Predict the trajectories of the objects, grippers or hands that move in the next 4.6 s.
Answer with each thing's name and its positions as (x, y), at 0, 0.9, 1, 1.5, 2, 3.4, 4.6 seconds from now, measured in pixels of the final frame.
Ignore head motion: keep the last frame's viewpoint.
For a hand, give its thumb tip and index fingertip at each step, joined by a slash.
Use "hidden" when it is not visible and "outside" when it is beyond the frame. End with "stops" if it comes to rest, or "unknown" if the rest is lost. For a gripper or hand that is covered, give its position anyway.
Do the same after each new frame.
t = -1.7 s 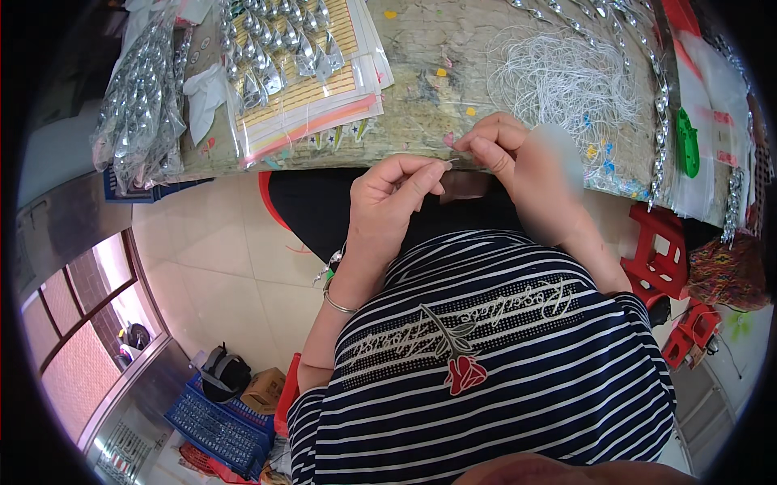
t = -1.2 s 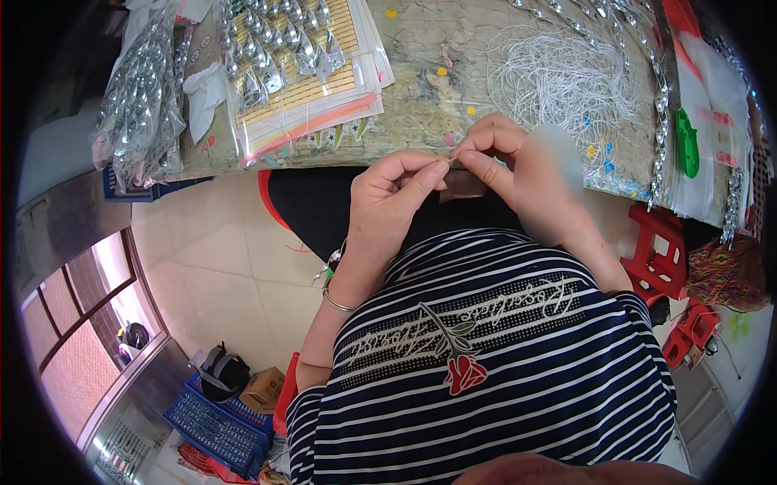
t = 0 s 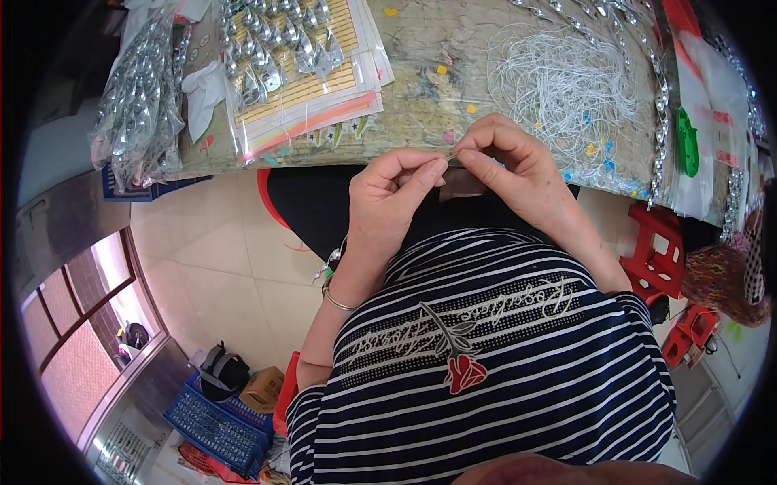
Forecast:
right hand: (467, 160)/(460, 155) (471, 155)/(454, 150) (471, 152)/(455, 148) (467, 157)/(454, 153) (468, 154)/(461, 157) (485, 143)/(488, 142) (454, 153)/(456, 152)

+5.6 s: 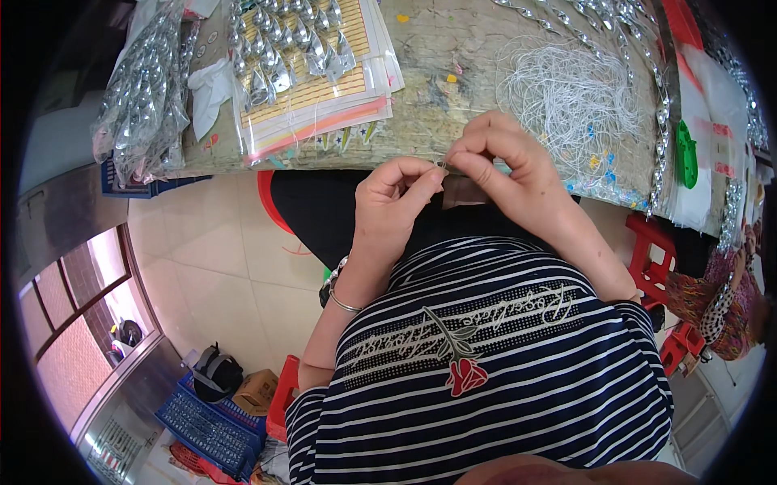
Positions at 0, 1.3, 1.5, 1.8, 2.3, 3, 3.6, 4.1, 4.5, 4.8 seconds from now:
twisted silver spiral ornament: (339, 267) (338, 265) (340, 266) (341, 268) (339, 271) (339, 272) hidden hidden hidden (329, 285)
thin white string: (444, 165) (440, 163) (441, 166) (444, 167) (445, 167) (448, 171) (448, 171) (452, 178) (470, 173) (490, 163)
left hand: (436, 177)/(438, 173) (433, 175)/(438, 171) (438, 177)/(441, 172) (442, 179)/(445, 174) (441, 179)/(444, 173) (443, 182)/(446, 174) (445, 182)/(447, 173) (440, 190)/(445, 184) (443, 195)/(449, 193) (438, 208)/(445, 203)
right hand: (461, 162)/(456, 155) (454, 170)/(451, 165) (455, 175)/(450, 167) (453, 168)/(452, 166) (455, 166)/(454, 171) (458, 169)/(453, 170) (461, 171)/(453, 167) (480, 138)/(470, 152) (508, 128)/(506, 145) (565, 79)/(562, 96)

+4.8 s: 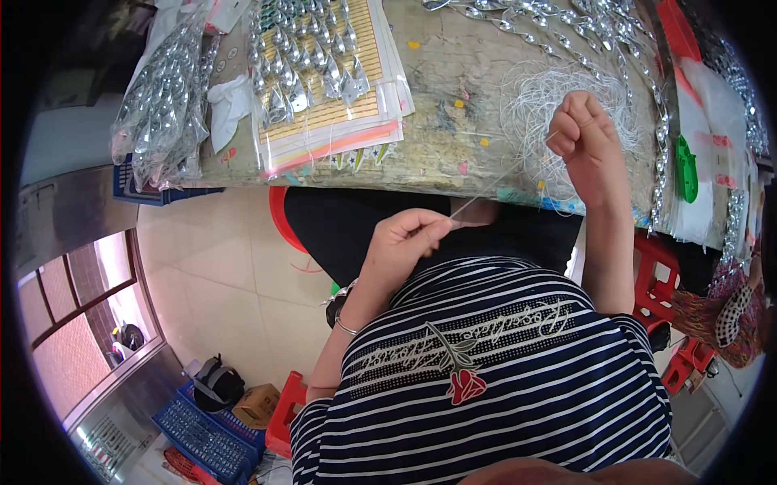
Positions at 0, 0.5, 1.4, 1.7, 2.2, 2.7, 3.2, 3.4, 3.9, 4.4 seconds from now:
twisted silver spiral ornament: (341, 293) (451, 221) (571, 81) (662, 169) stops
thin white string: (495, 184) (524, 158) (590, 144) hidden hidden hidden hidden hidden hidden hidden
twisted silver spiral ornament: hidden hidden hidden hidden hidden outside (360, 162) (380, 164) (410, 204) (408, 190)
thin white string: hidden hidden hidden hidden hidden hidden hidden hidden (520, 77) (467, 163)
left hand: (446, 226)/(452, 222) (434, 243)/(442, 241) (450, 153)/(456, 129) (446, 207)/(454, 197) (431, 217)/(438, 206) (411, 203)/(418, 188) (343, 108)/(326, 74) (393, 162)/(384, 126) (422, 215)/(420, 186) (436, 200)/(431, 170)
right hand: (566, 104)/(563, 119) (584, 99)/(570, 103) (597, 162)/(586, 153) (672, 182)/(673, 176) (589, 69)/(590, 59) (568, 62)/(564, 72) (450, 167)/(442, 161) (506, 96)/(507, 89) (524, 76)/(526, 75) (478, 154)/(475, 153)

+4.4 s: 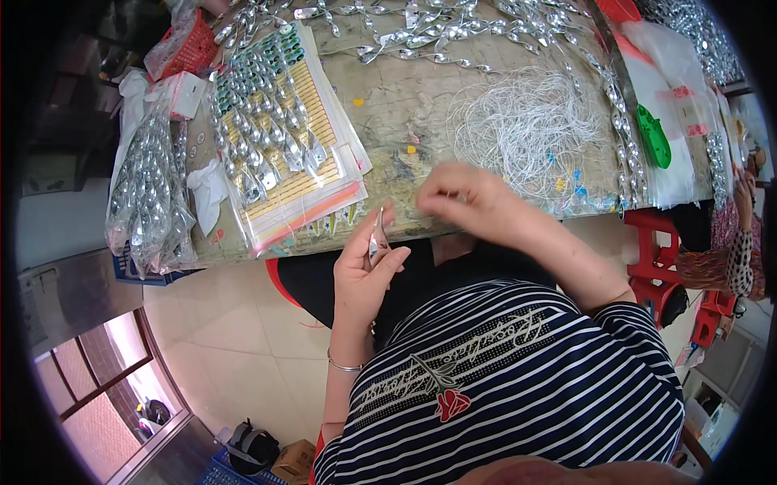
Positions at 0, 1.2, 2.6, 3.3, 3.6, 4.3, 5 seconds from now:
twisted silver spiral ornament: (378, 245) (380, 249) (376, 240) (393, 239) (392, 242) stops
thin white string: (422, 209) (409, 241) hidden (415, 219) (411, 217) (408, 222) (404, 223)
left hand: (404, 248)/(394, 221) (393, 253)/(393, 236) (374, 255)/(391, 243) (409, 257)/(394, 223) (409, 261)/(390, 224) stops
right hand: (430, 198)/(428, 197) (417, 235)/(399, 226) (644, 93)/(634, 80) (427, 223)/(429, 222) (425, 220)/(430, 218) (422, 222)/(428, 217) (417, 230)/(423, 225)

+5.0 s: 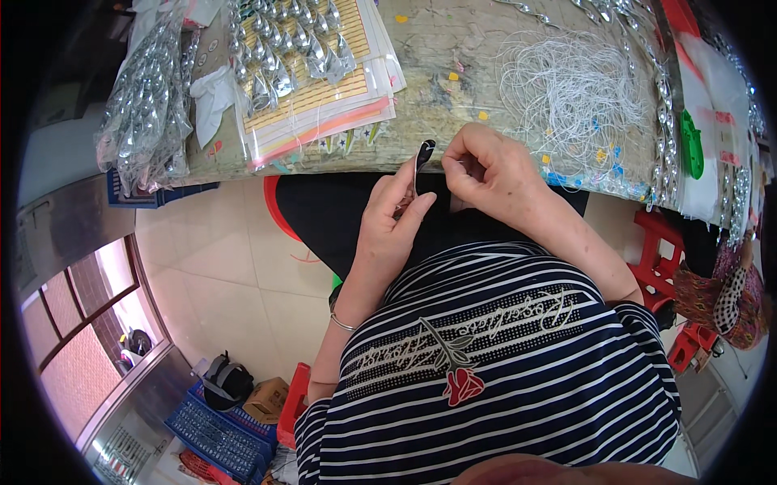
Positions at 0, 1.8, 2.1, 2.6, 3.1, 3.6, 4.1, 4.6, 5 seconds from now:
twisted silver spiral ornament: (415, 179) (421, 183) (424, 186) (430, 188) (431, 189) (436, 196) (414, 207) (393, 218) (370, 242)
thin white string: (437, 152) (438, 159) (442, 157) (442, 161) (444, 160) (440, 170) (437, 186) (434, 200) (444, 184)
left hand: (429, 202)/(414, 158) (434, 206)/(421, 164) (435, 208)/(425, 166) (437, 208)/(433, 161) (435, 206)/(437, 162) (435, 214)/(441, 176) (434, 208)/(439, 193) (383, 209)/(393, 201) (402, 196)/(411, 185)
right hand: (450, 162)/(458, 158) (448, 168)/(452, 166) (450, 166)/(453, 163) (451, 169)/(454, 164) (453, 171)/(455, 166) (452, 173)/(450, 168) (432, 203)/(429, 199) (481, 198)/(479, 190) (489, 167)/(485, 165)

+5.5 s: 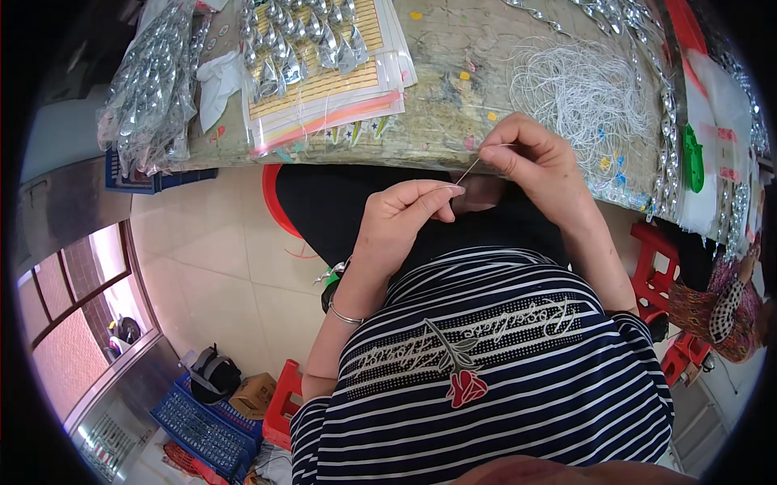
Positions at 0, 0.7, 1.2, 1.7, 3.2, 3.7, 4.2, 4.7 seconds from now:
thin white string: (469, 170) (478, 169) (481, 170) (482, 168) (459, 194) (451, 193) (453, 180) (465, 176)
left hand: (443, 196)/(455, 189) (454, 207)/(466, 204) (459, 211)/(471, 208) (454, 204)/(466, 201) (440, 193)/(450, 186) (437, 191)/(449, 190) (448, 200)/(459, 195) (452, 182)/(461, 169)
right hand: (487, 155)/(486, 154) (493, 129)/(481, 132) (490, 133)/(478, 123) (504, 113)/(480, 116) (463, 181)/(454, 174) (462, 190)/(449, 177) (468, 173)/(464, 171) (473, 164)/(467, 168)

